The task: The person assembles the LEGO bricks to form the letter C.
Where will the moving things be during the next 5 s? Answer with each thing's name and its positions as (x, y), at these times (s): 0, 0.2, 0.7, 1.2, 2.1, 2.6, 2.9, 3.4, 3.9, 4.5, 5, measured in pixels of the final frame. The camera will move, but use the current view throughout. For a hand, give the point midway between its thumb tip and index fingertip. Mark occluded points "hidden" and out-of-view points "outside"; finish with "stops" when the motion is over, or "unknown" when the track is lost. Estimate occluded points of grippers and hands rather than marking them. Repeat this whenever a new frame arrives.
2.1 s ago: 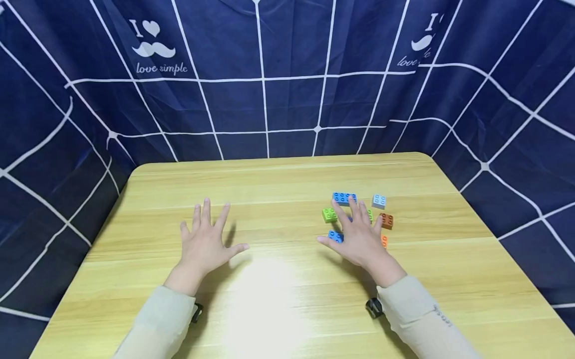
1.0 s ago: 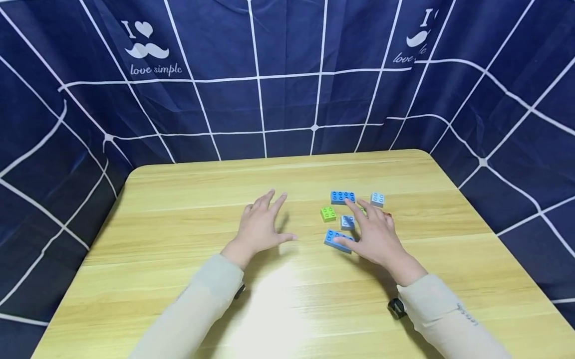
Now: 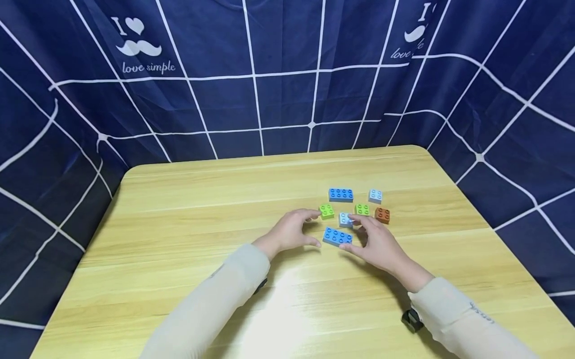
long blue 2x4 brick: (338, 237) (338, 237) (338, 237) (337, 239) (312, 239) (291, 238) (281, 240) stops
left hand: (330, 230) (333, 232) (338, 233) (337, 238) (310, 241) (289, 241) (280, 244) stops
right hand: (354, 231) (354, 234) (352, 240) (352, 242) (327, 243) (305, 240) (296, 241) (291, 242) (292, 243) (300, 238) (329, 229)

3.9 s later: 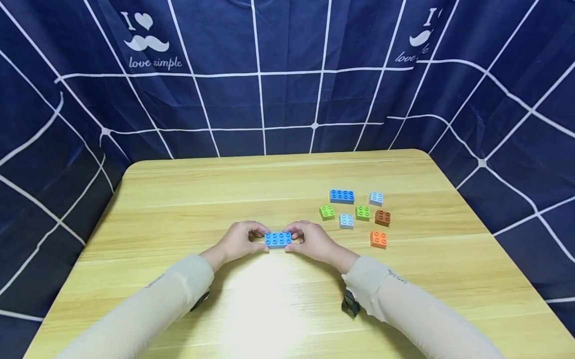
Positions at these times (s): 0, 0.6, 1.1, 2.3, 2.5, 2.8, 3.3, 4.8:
orange square brick: (378, 239) (378, 239) (378, 239) (378, 239) (378, 239) (380, 239) (378, 237) (290, 229)
right hand: (293, 242) (301, 238) (331, 229) (387, 238) (389, 240) (390, 241) (388, 238) (297, 230)

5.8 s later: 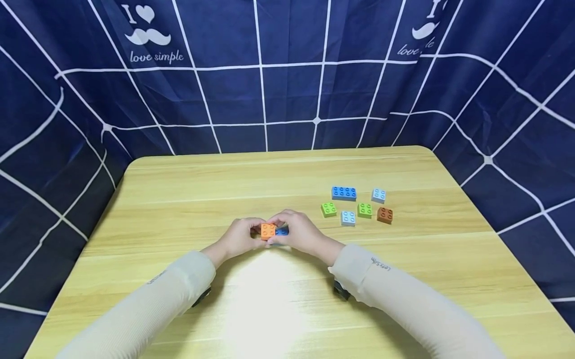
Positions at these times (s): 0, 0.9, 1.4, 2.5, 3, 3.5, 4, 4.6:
right hand: (275, 235) (273, 235) (275, 237) (274, 236) (282, 231) (316, 219) (346, 214) (359, 216)

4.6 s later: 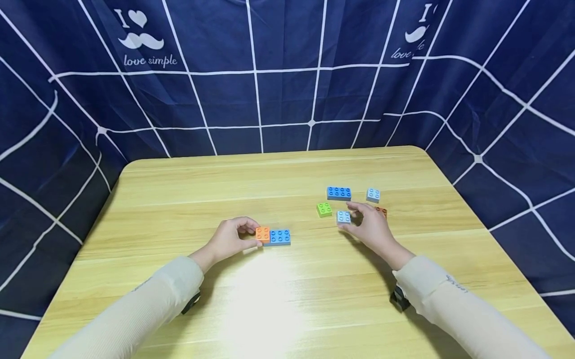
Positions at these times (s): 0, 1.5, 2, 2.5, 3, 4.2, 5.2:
light blue square brick: (343, 217) (312, 222) (293, 227) (289, 230) stops
right hand: (353, 216) (320, 224) (300, 230) (297, 233) (297, 235) (314, 222) (330, 209)

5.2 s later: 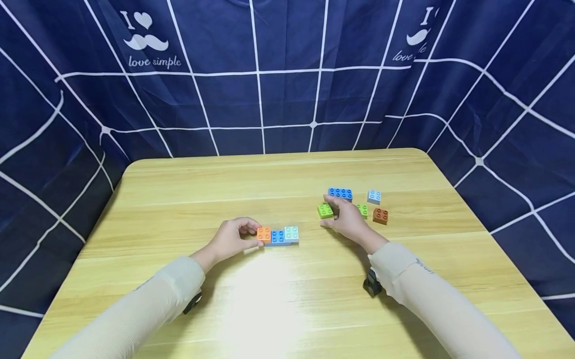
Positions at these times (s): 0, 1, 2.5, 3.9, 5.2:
lime green square brick: (325, 210) (306, 211) (262, 228) stops
right hand: (332, 209) (312, 212) (268, 232) (269, 235) (291, 215)

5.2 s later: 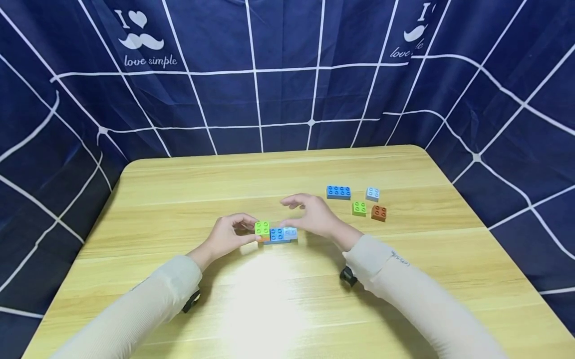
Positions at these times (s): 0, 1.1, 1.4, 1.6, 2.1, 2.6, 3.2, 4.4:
brown square brick: (379, 212) (379, 212) (379, 212) (379, 212) (378, 211) (380, 206) (344, 185) (266, 217)
right hand: (289, 214) (377, 203) (385, 207) (387, 210) (389, 213) (390, 206) (352, 187) (272, 220)

